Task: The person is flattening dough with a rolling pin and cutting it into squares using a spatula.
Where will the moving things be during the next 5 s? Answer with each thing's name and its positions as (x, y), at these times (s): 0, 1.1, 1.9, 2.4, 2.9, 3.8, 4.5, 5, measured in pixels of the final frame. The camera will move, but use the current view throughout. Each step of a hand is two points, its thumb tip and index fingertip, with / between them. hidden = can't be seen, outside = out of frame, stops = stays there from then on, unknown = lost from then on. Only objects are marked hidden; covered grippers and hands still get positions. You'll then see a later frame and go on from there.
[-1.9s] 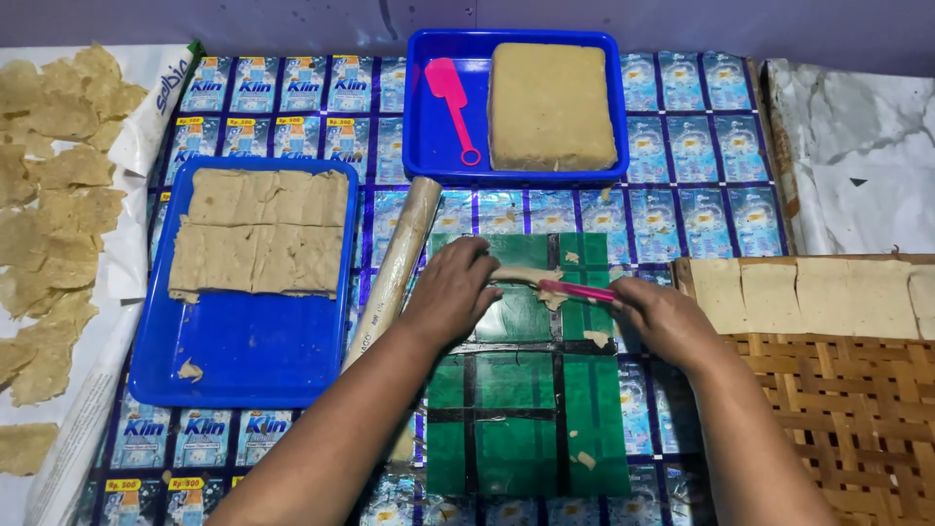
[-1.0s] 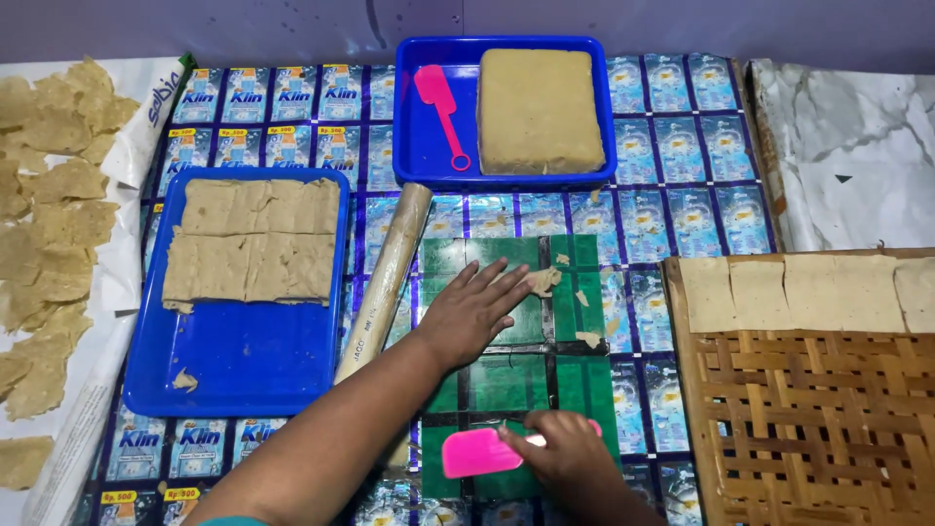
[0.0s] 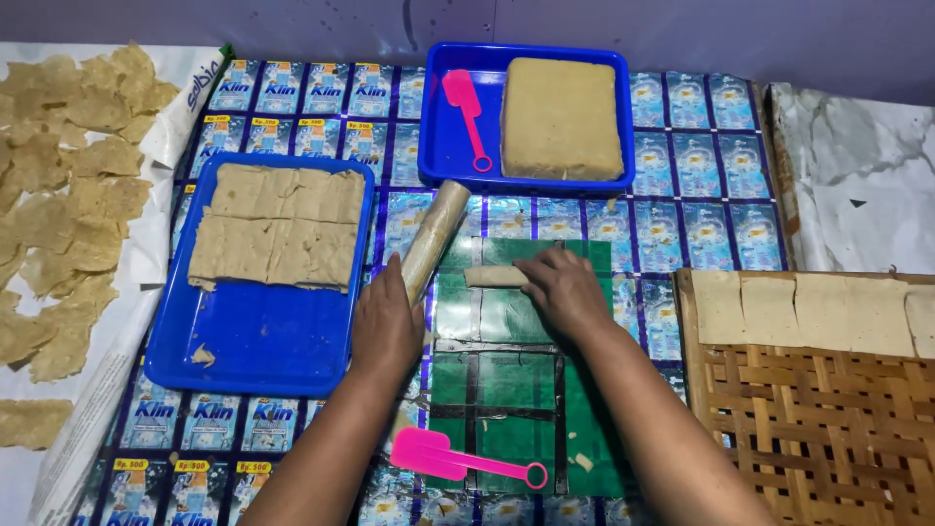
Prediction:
pipe rolling pin: (415, 269) (524, 272) (516, 278) (518, 275) (515, 291) (510, 303) (503, 338) (513, 281)
piece of beige dough: (503, 276) hidden hidden hidden (517, 311) stops
left hand: (417, 310)/(394, 258) (488, 236)/(472, 251) (478, 242)/(464, 254) (470, 227)/(466, 229) (461, 254)/(460, 253) (464, 273)/(461, 256) (462, 326)/(457, 298) (456, 226)/(449, 193)
right hand: (523, 288)/(518, 268) (564, 244)/(577, 255) (556, 253)/(566, 263) (552, 222)/(558, 183) (546, 251)/(546, 215) (543, 277)/(556, 238) (538, 323)/(557, 283) (552, 214)/(568, 185)

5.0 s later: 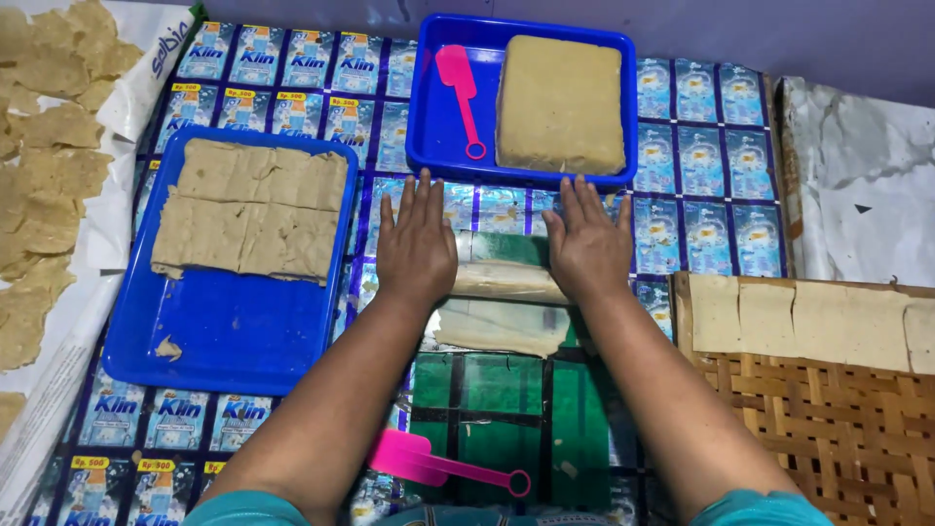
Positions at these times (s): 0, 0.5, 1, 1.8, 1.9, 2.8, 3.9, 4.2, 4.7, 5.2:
pipe rolling pin: (501, 282) (501, 297) (493, 333) (506, 280) (508, 275) (507, 268) (492, 337) (493, 294) (504, 275) (452, 282)
left hand: (444, 221)/(439, 186) (448, 260)/(442, 222) (449, 341)/(444, 303) (460, 224)/(446, 200) (458, 211)/(444, 183) (452, 209)/(434, 169) (458, 366)/(440, 324) (457, 278)/(432, 243) (462, 241)/(432, 205) (421, 338)/(397, 302)
right hand: (545, 213)/(563, 182) (535, 251)/(547, 210) (535, 332)/(561, 285) (536, 213)/(555, 184) (540, 196)/(561, 168) (540, 195)/(559, 165) (532, 341)/(555, 296) (523, 248)/(538, 213) (463, 361)/(467, 353) (455, 473)/(454, 464)

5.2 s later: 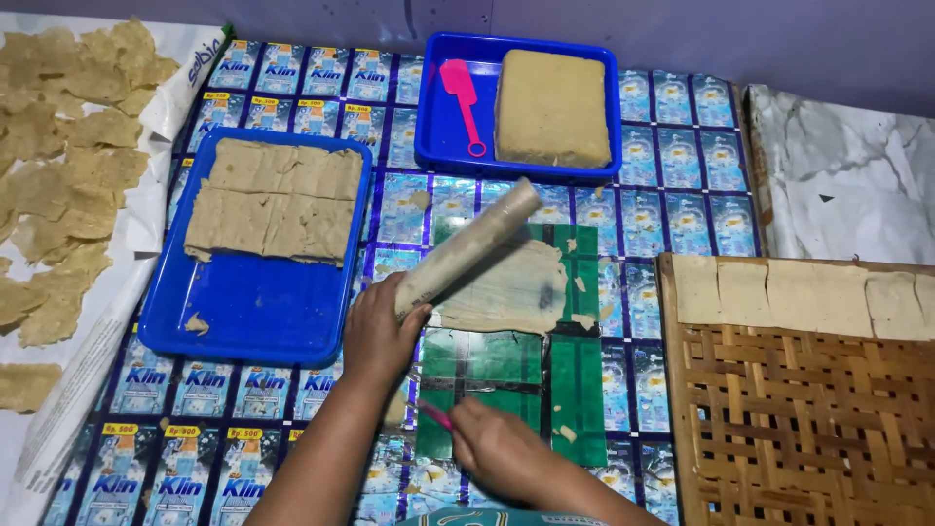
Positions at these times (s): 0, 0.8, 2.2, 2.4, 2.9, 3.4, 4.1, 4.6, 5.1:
pipe rolling pin: (454, 259) (421, 249) stops
pink plastic spatula: (456, 430) (547, 377) (493, 351) (485, 364) (484, 329) (507, 273) (612, 309) (581, 304) (536, 295)
right hand: (457, 437)/(456, 428) (543, 360)/(556, 363) (489, 334)/(500, 332) (482, 349)/(491, 346) (481, 321)/(495, 307) (500, 257)/(510, 253) (589, 316)/(593, 315) (559, 312)/(561, 313) (516, 303)/(515, 302)

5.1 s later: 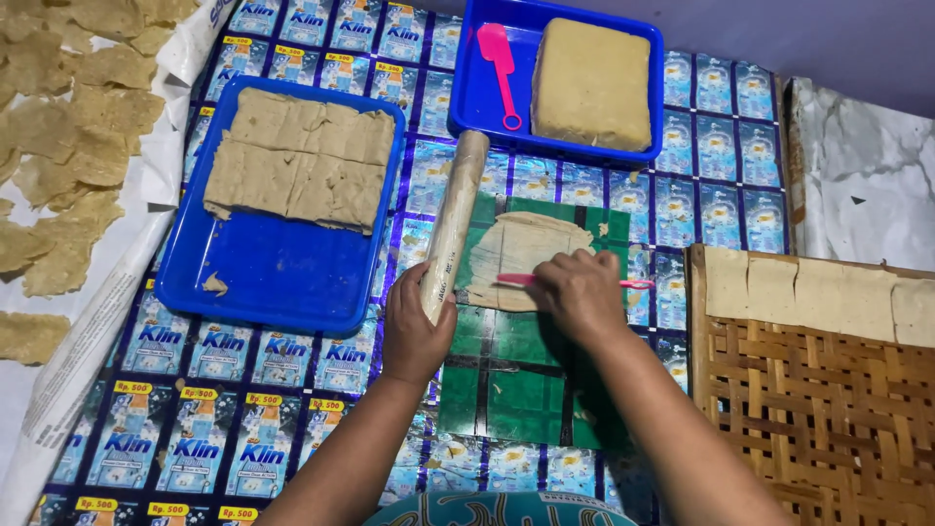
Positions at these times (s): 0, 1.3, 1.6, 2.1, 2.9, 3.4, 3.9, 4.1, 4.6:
pink plastic spatula: (564, 282) (558, 242) (616, 275) (636, 336) (643, 305) (648, 302) (542, 373) (574, 362) (591, 320)
curled dough trimming: hidden hidden hidden hidden hidden hidden (517, 316) (510, 335) (510, 335)
left hand: (449, 300)/(429, 269) (449, 300)/(428, 270) (449, 302)/(428, 271) (450, 301)/(430, 271) (451, 301)/(431, 271) (451, 303)/(431, 273) (448, 308)/(431, 273) (451, 306)/(433, 273) (449, 310)/(457, 281)
right hand: (542, 289)/(541, 288) (533, 246)/(537, 244) (605, 269)/(590, 247) (603, 322)/(596, 319) (628, 305)/(614, 295) (637, 298)/(649, 304) (545, 372)/(552, 369) (573, 366)/(574, 368) (586, 317)/(583, 332)

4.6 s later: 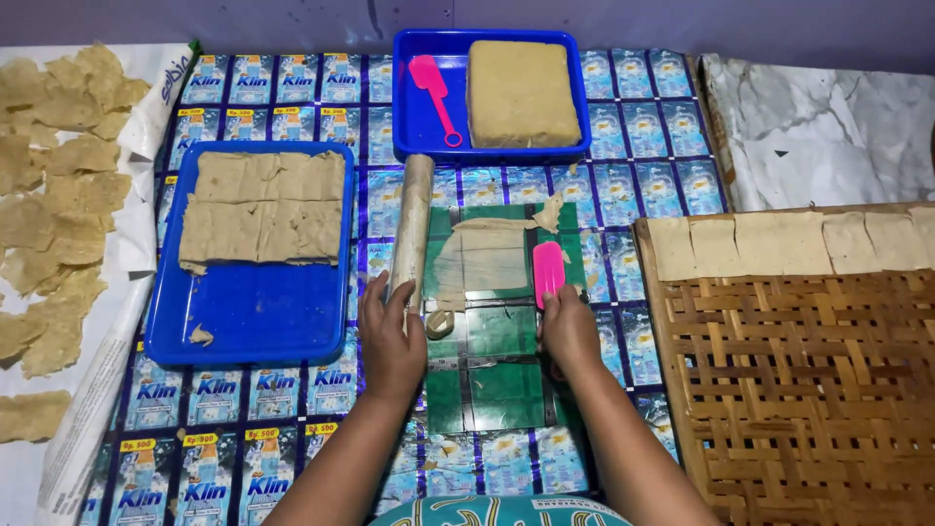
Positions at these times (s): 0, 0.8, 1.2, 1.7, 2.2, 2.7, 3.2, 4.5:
pink plastic spatula: (552, 300) (546, 299) (494, 293) (533, 314) (522, 310) (510, 307) stops
piece of beige dough: (494, 266) (502, 268) (488, 265) (461, 263) (513, 312) (583, 339) (626, 342) (673, 316)
left hand: (414, 313)/(415, 284) (480, 265)/(489, 257) (452, 239)/(481, 254) (468, 265)/(463, 250) (493, 298)/(507, 285) (551, 342)/(556, 314) (599, 327)/(603, 315) (686, 279)/(684, 273)
right hand: (545, 297)/(546, 312) (539, 295)/(538, 304) (501, 315)/(503, 309) (525, 325)/(542, 317) (551, 303)/(531, 295) (611, 337)/(610, 329) (664, 349)/(659, 337) (699, 338)/(700, 331)

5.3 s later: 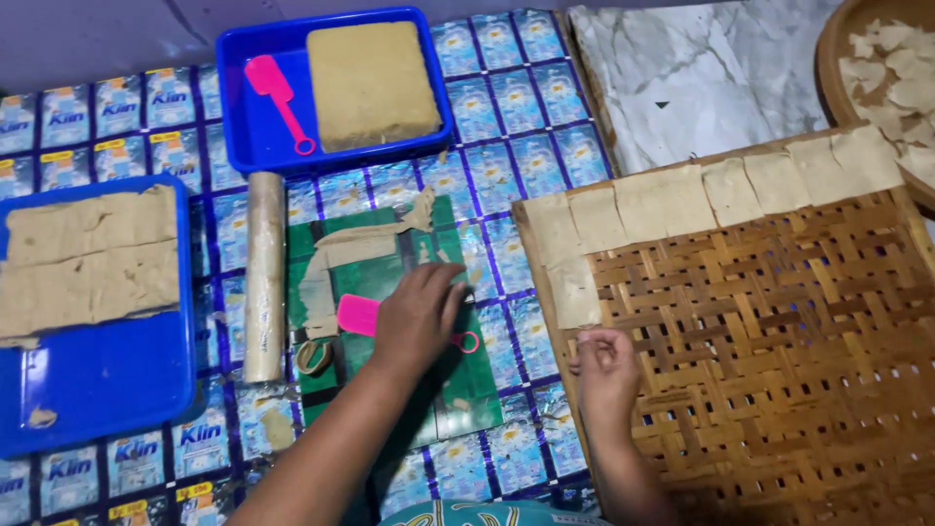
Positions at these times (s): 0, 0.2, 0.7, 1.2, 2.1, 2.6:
pink plastic spatula: (377, 320) (402, 324) (426, 306) (348, 290) (419, 233) (392, 288)
left hand: (460, 290)/(462, 271) (321, 318)/(318, 303) (289, 385)/(285, 363) (284, 380)/(281, 355) (281, 381)/(276, 353) (282, 381)/(282, 358)
right hand: (587, 343)/(590, 334) (447, 344)/(450, 332) (425, 319)/(411, 311) (357, 309)/(334, 296) (425, 254)/(424, 248) (417, 305)/(397, 295)

